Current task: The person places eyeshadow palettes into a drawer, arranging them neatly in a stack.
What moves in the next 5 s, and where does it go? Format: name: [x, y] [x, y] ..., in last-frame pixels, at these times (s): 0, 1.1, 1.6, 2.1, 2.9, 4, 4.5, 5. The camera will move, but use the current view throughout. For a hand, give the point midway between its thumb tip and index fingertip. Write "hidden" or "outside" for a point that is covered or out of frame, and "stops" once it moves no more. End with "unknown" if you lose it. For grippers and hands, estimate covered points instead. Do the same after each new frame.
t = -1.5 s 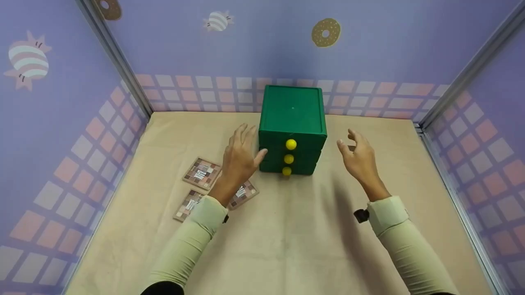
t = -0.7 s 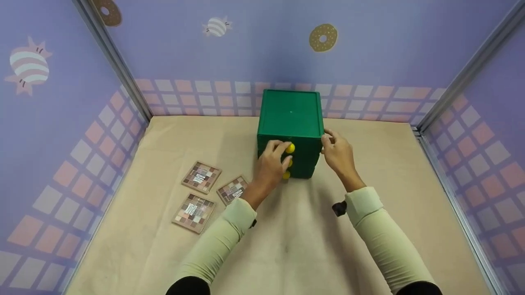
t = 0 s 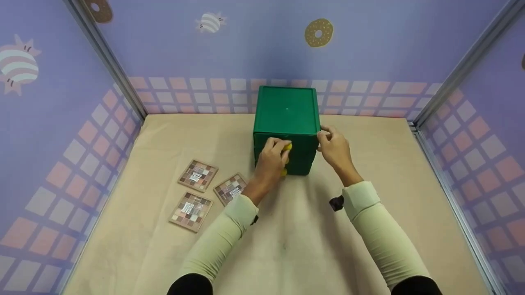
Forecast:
green top drawer with yellow knob: [286, 143] [289, 163] [287, 176] stops
square eyeshadow palette: [191, 211] [191, 211] [191, 211] [191, 211] [191, 211] [193, 210] [193, 210] [197, 195]
left hand: [287, 143] [288, 167] [287, 183] [278, 184] [211, 194] [195, 210] [195, 208] [198, 196]

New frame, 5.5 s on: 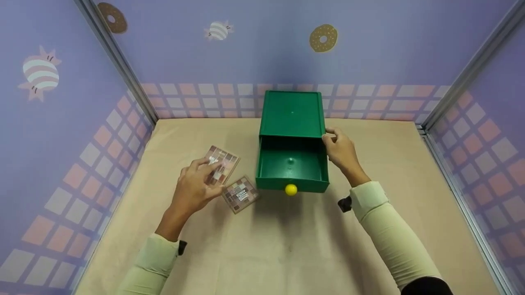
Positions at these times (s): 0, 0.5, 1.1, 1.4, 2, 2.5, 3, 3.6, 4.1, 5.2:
square eyeshadow palette: [218, 166] [248, 156] [272, 156] [281, 158] [281, 166] stops
left hand: [220, 172] [247, 164] [266, 165] [275, 165] [282, 159] [263, 154] [243, 159] [242, 184] [241, 194] [239, 196]

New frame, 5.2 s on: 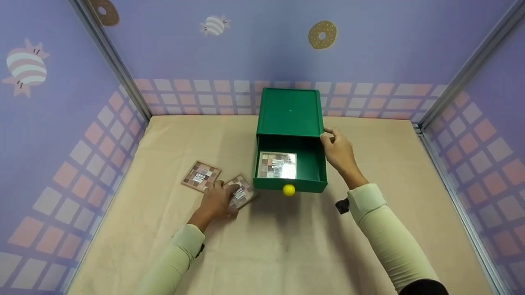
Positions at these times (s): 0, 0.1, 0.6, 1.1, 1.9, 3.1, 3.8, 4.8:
square eyeshadow palette: [237, 192] [236, 191] [230, 176] [226, 155] [259, 147] [281, 164] stops
left hand: [235, 195] [235, 194] [227, 178] [225, 158] [253, 154] [274, 153] [234, 145] [207, 169]

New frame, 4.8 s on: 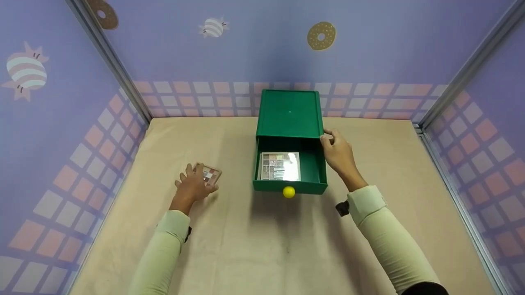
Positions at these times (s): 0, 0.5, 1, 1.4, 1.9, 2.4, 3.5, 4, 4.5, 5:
square eyeshadow palette: [203, 177] [203, 178] [203, 178] [205, 178] [208, 169] [217, 156] [262, 147] [279, 157] [285, 162] [284, 164]
left hand: [207, 171] [205, 177] [205, 179] [205, 180] [208, 171] [217, 160] [254, 155] [268, 164] [273, 166] [275, 163]

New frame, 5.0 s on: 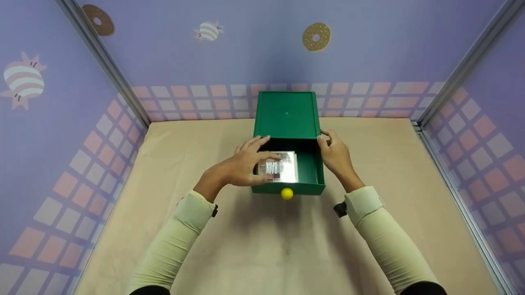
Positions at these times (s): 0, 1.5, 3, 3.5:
green top drawer with yellow knob: [288, 184] [288, 184] [287, 157] [287, 146]
left hand: [272, 165] [290, 193] [289, 160] [288, 147]

